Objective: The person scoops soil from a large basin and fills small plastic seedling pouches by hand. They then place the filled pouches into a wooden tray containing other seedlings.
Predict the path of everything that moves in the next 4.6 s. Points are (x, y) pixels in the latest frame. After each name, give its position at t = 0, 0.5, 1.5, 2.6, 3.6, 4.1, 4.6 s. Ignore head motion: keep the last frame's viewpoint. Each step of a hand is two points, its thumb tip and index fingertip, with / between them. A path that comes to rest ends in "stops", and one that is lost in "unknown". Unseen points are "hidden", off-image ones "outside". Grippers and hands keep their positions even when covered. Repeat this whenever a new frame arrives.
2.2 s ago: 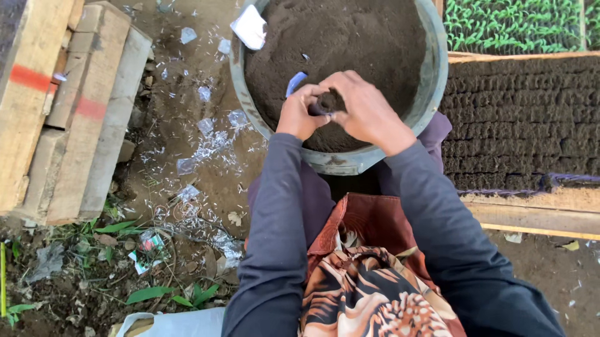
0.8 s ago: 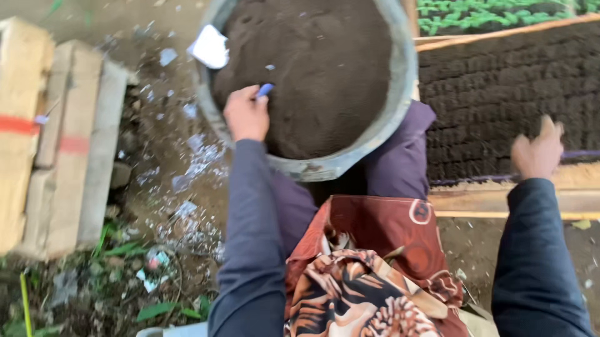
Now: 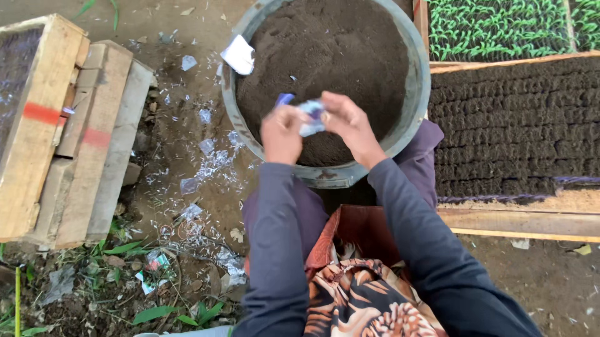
small purple plastic seedling pouch: (311, 117) (334, 132) (312, 123) hidden (332, 134) (359, 134) (576, 189)
left hand: (300, 111)/(305, 114) (327, 122)/(330, 129) (309, 123)/(302, 125) (319, 139)/(312, 129) (335, 147)/(333, 136) (351, 153)/(355, 109) (326, 137)/(322, 114)
right hand: (321, 117)/(323, 95) (339, 120)/(336, 134) (348, 97)/(358, 100) (330, 79)/(318, 83) (352, 130)/(344, 128) (357, 140)/(359, 123) (560, 190)/(582, 189)

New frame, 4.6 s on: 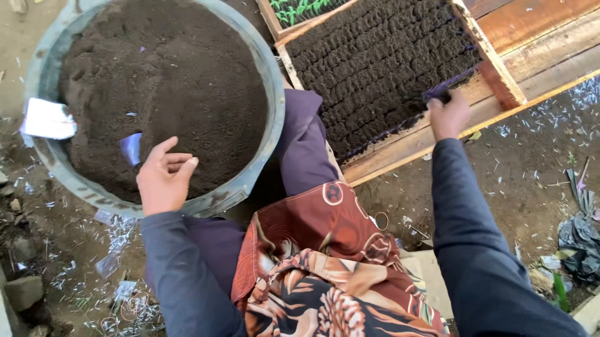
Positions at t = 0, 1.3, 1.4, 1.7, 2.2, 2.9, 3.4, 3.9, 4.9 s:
small purple plastic seedling pouch: hidden hidden hidden (131, 136) (175, 137) (196, 156) (173, 144) (201, 157) (186, 146)
left hand: (193, 161)/(175, 140) (129, 154)/(127, 152) (125, 155)/(126, 154) (139, 145)/(138, 148) (178, 136)/(184, 145) (190, 152)/(187, 149) (171, 149)/(171, 147) (187, 151)/(181, 151) (185, 151)/(177, 140)
right hand: (427, 102)/(441, 94) (215, 128)/(194, 122) (221, 134)/(202, 132) (195, 131)/(184, 124) (184, 148)/(181, 142) (240, 131)/(239, 96) (194, 120)/(225, 117) (176, 93)/(168, 103) (205, 148)/(197, 146)

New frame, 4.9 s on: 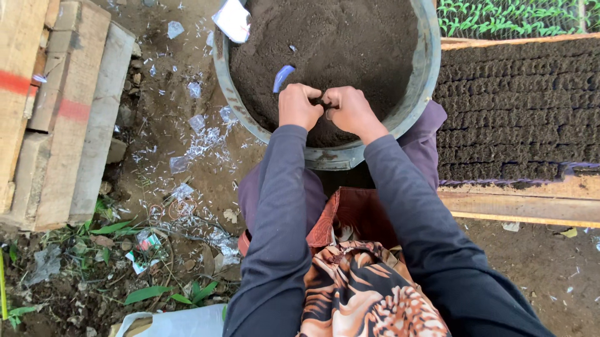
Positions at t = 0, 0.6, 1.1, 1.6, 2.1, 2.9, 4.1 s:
small purple plastic seedling pouch: (319, 101) (333, 91) (314, 91) (323, 92) (331, 100) (586, 182) hidden
left hand: (318, 105)/(317, 92) (322, 114)/(322, 107) (326, 98)/(326, 82) (327, 103)/(321, 85) (338, 109)/(328, 67) (326, 109)/(326, 87) (279, 84)/(278, 78)
right hand: (330, 110)/(325, 106) (356, 90)/(347, 84) (328, 136)/(324, 123) (337, 87)/(324, 77) (336, 107)/(327, 87) (579, 183)/(596, 181) (362, 83)/(355, 73)

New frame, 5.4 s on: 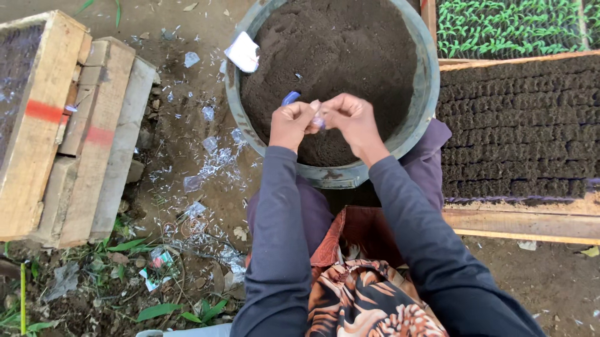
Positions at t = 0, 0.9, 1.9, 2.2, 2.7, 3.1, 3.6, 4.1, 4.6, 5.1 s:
small purple plastic seedling pouch: (318, 119) (311, 113) (323, 134) (319, 118) (327, 123) (344, 118) (483, 137) outside hidden hidden
left hand: (318, 105)/(317, 111) (309, 120)/(306, 109) (323, 127)/(313, 116) (320, 127)/(315, 116) (321, 125)/(321, 103) (351, 135)/(348, 110) (336, 124)/(339, 124) (311, 111)/(320, 109) (277, 105)/(282, 91) (283, 102)/(280, 92)
right hand: (320, 116)/(322, 106) (348, 89)/(342, 97) (334, 73)/(320, 86) (329, 121)/(323, 122) (345, 119)/(337, 120) (359, 129)/(354, 97) (471, 143)/(489, 127) outside (573, 180)/(596, 162) (398, 104)/(396, 83)

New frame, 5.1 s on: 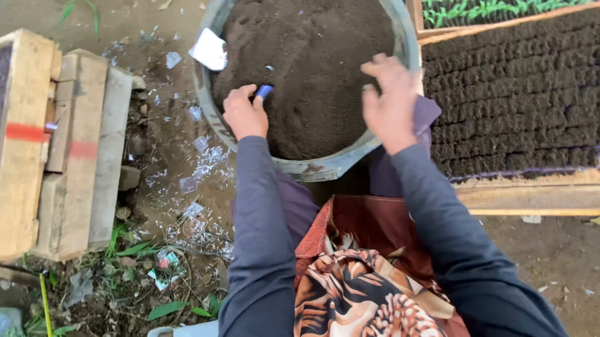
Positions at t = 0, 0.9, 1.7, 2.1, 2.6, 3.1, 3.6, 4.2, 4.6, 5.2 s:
small purple plastic seedling pouch: hidden (289, 90) (306, 98) (301, 95) (292, 96) (294, 98) (281, 108) (293, 120) (293, 117) (291, 111)
shiny purple plastic seedling pouch: hidden hidden (313, 103) (313, 105) (363, 104) stops
left hand: (258, 97)/(254, 87) (283, 88)/(283, 94) (297, 99)/(296, 102) (303, 103)/(296, 92) (288, 87)/(288, 105) (293, 89)/(293, 100) (277, 109)/(276, 104) (288, 117)/(282, 109) (295, 125)/(278, 124) (289, 121)/(284, 106)
right hand: (369, 88)/(363, 67) (290, 102)/(292, 88) (318, 89)/(316, 89) (312, 93)/(312, 79) (299, 83)/(296, 94) (287, 107)/(293, 99) (318, 119)/(325, 115) (312, 67)/(299, 70) (302, 57)/(285, 69) (302, 112)/(295, 116)

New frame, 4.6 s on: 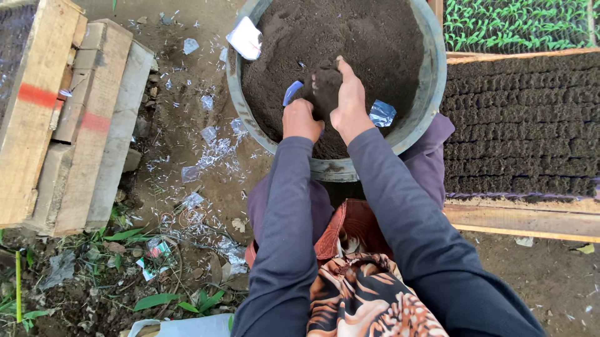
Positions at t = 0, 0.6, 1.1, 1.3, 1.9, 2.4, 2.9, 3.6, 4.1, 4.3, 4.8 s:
small purple plastic seedling pouch: (320, 116) (318, 111) (323, 114) (330, 115) (390, 118) outside (596, 190) hidden hidden hidden hidden
shiny purple plastic seedling pouch: (382, 113) (382, 113) (382, 113) (382, 113) (382, 113) (382, 113) (382, 113) (380, 114) (362, 111) (349, 109) (346, 96)
left hand: (318, 125)/(303, 122) (315, 120)/(311, 106) (319, 120)/(316, 96) (335, 130)/(333, 113) (368, 132)/(376, 92) (341, 126)/(343, 103) (343, 126)/(343, 107) (348, 102)/(338, 109) (347, 108)/(344, 94) (342, 104)/(342, 99) (338, 89)/(341, 95)
right hand: (340, 59)/(322, 68) (330, 113)/(321, 116) (339, 113)/(332, 111) (349, 110)/(339, 111) (387, 124)/(389, 108) outside (596, 199)/outside (392, 105)/(389, 107) (374, 108)/(375, 114) (364, 100)/(359, 105) (352, 98)/(352, 92)

